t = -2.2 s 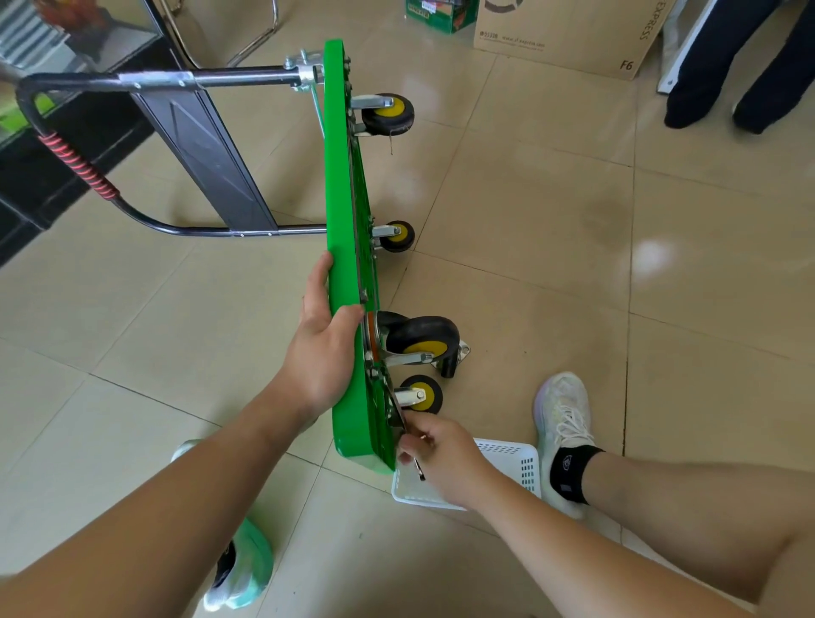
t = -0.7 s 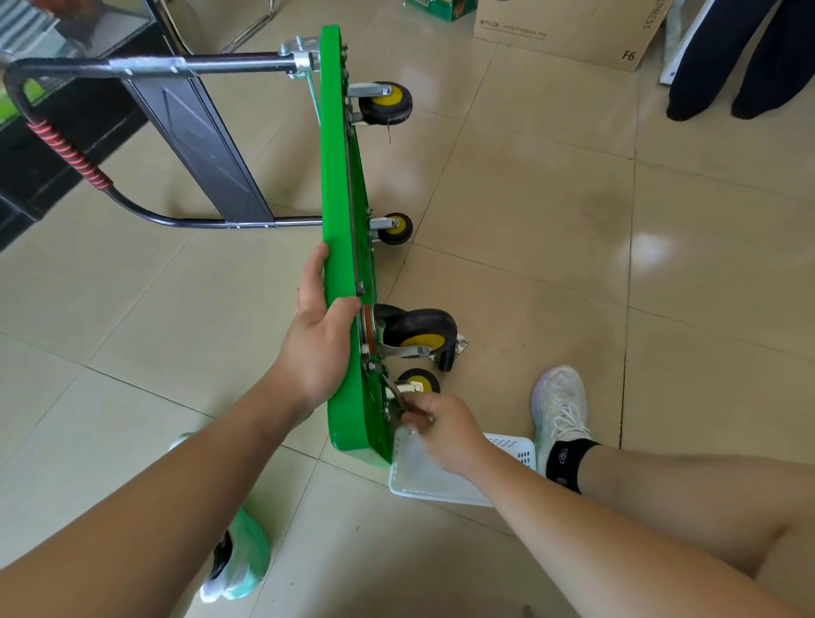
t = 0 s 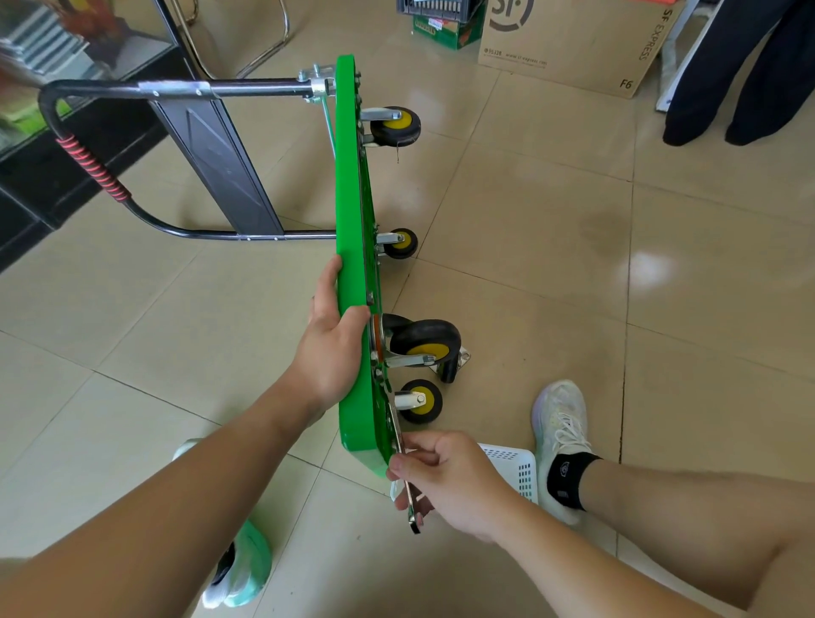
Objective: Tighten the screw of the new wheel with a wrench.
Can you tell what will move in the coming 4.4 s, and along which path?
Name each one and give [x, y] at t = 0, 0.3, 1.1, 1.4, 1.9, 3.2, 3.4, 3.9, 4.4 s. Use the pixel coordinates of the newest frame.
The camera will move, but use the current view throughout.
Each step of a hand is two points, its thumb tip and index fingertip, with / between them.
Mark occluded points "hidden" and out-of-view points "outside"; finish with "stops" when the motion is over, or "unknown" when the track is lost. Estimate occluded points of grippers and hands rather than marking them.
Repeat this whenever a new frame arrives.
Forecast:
silver metal wrench: [400, 452] [399, 448] [419, 449] [404, 453] [393, 442] [411, 455] [401, 452] [399, 438] [427, 445]
right hand: [395, 459]/[382, 447] [392, 441]/[379, 441] [418, 459]/[403, 449] [394, 448]/[389, 459] [383, 439]/[377, 449] [401, 452]/[401, 467] [390, 446]/[390, 459] [396, 442]/[385, 444] [426, 453]/[419, 458]

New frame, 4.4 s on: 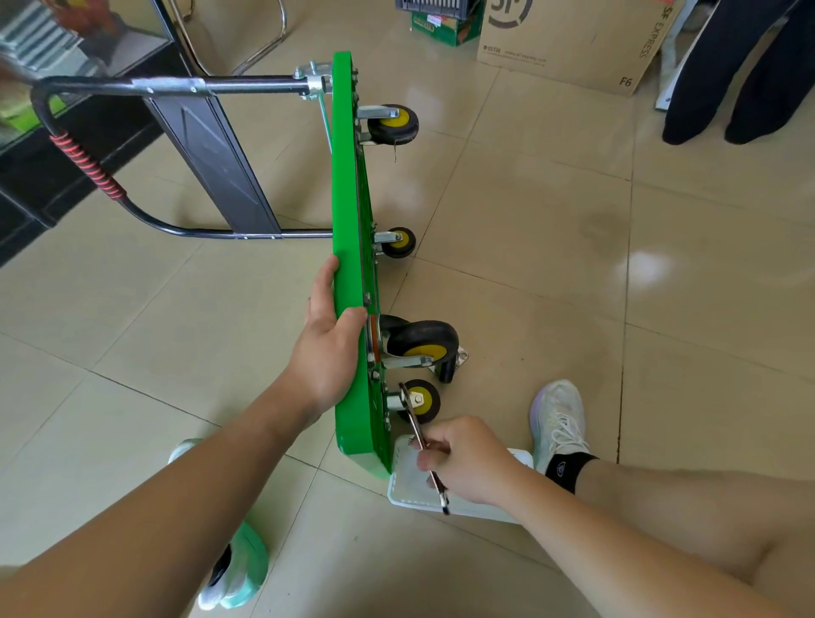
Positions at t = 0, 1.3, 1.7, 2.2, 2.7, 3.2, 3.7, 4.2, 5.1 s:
silver metal wrench: [424, 447] [395, 408] [412, 455] [396, 448] [395, 452] [394, 445] [409, 445] [397, 447] [394, 444]
right hand: [423, 455]/[415, 460] [409, 424]/[387, 416] [403, 455]/[397, 459] [384, 441]/[379, 453] [389, 445]/[383, 455] [392, 444]/[385, 452] [410, 449]/[400, 461] [384, 435]/[379, 446] [385, 427]/[377, 445]

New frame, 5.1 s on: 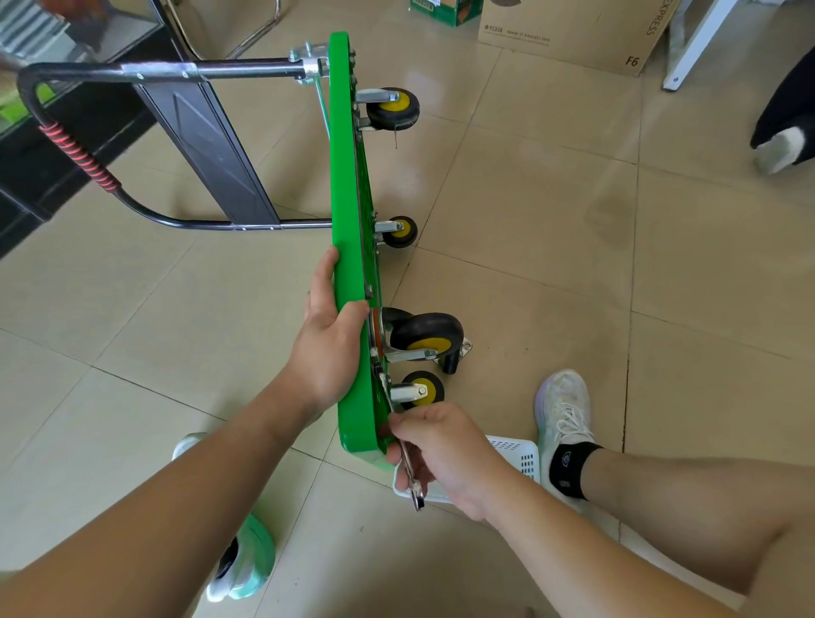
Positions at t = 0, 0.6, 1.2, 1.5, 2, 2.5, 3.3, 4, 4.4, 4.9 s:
silver metal wrench: [400, 440] [399, 427] [405, 454] [400, 438] [400, 447] [401, 403] [397, 430] [405, 445] [399, 445] [396, 433]
right hand: [390, 422]/[382, 440] [382, 408]/[377, 424] [394, 438]/[387, 455] [386, 419]/[384, 438] [392, 430]/[383, 450] [410, 421]/[394, 415] [389, 422]/[374, 426] [402, 440]/[389, 451] [398, 442]/[387, 457] [390, 423]/[384, 435]

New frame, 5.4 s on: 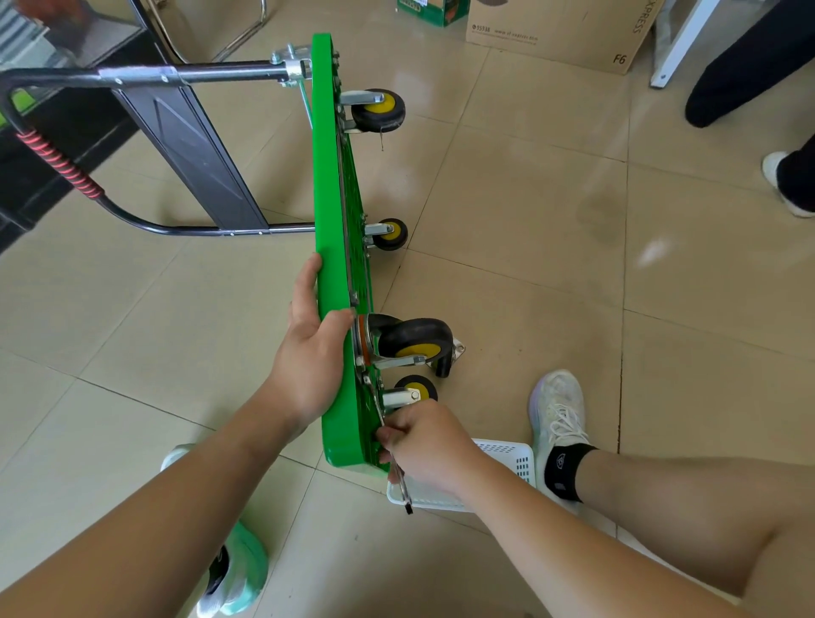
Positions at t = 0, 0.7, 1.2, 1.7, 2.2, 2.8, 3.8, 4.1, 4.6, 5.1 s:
silver metal wrench: [388, 441] [393, 461] [392, 459] [395, 409] [396, 390] [406, 385] stops
right hand: [382, 430]/[375, 446] [388, 453]/[379, 469] [387, 437]/[378, 451] [384, 416]/[380, 423] [368, 378]/[380, 405] [360, 378]/[363, 374] [362, 372]/[363, 384] [367, 371]/[366, 387] [365, 378]/[360, 376] [368, 379]/[362, 377]

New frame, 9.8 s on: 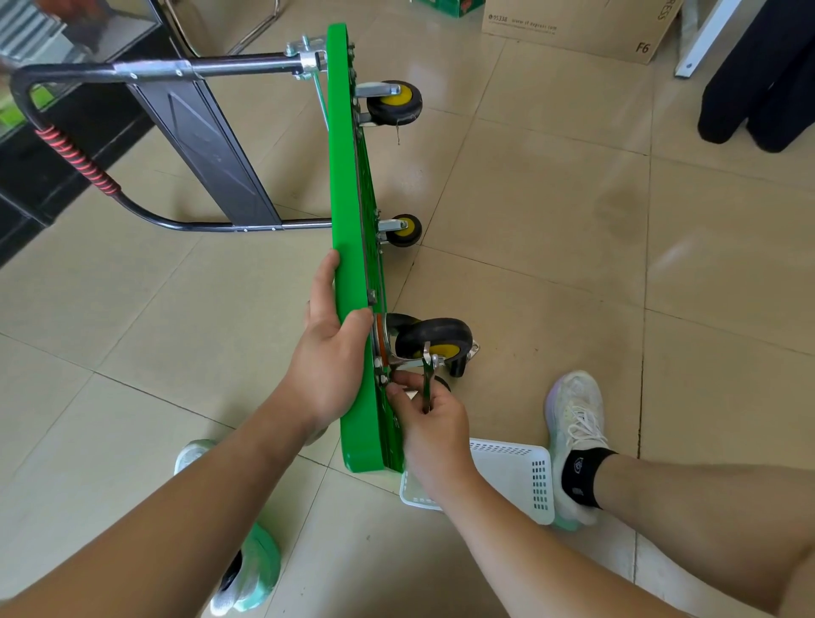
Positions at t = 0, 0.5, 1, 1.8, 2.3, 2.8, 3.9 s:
silver metal wrench: [427, 394] [423, 393] [425, 392] [421, 390] [424, 389] [435, 402] [408, 452]
right hand: [390, 384]/[388, 382] [386, 376]/[381, 384] [386, 380]/[382, 381] [377, 378]/[374, 375] [384, 376]/[382, 387] [402, 394]/[401, 389] [399, 431]/[388, 441]

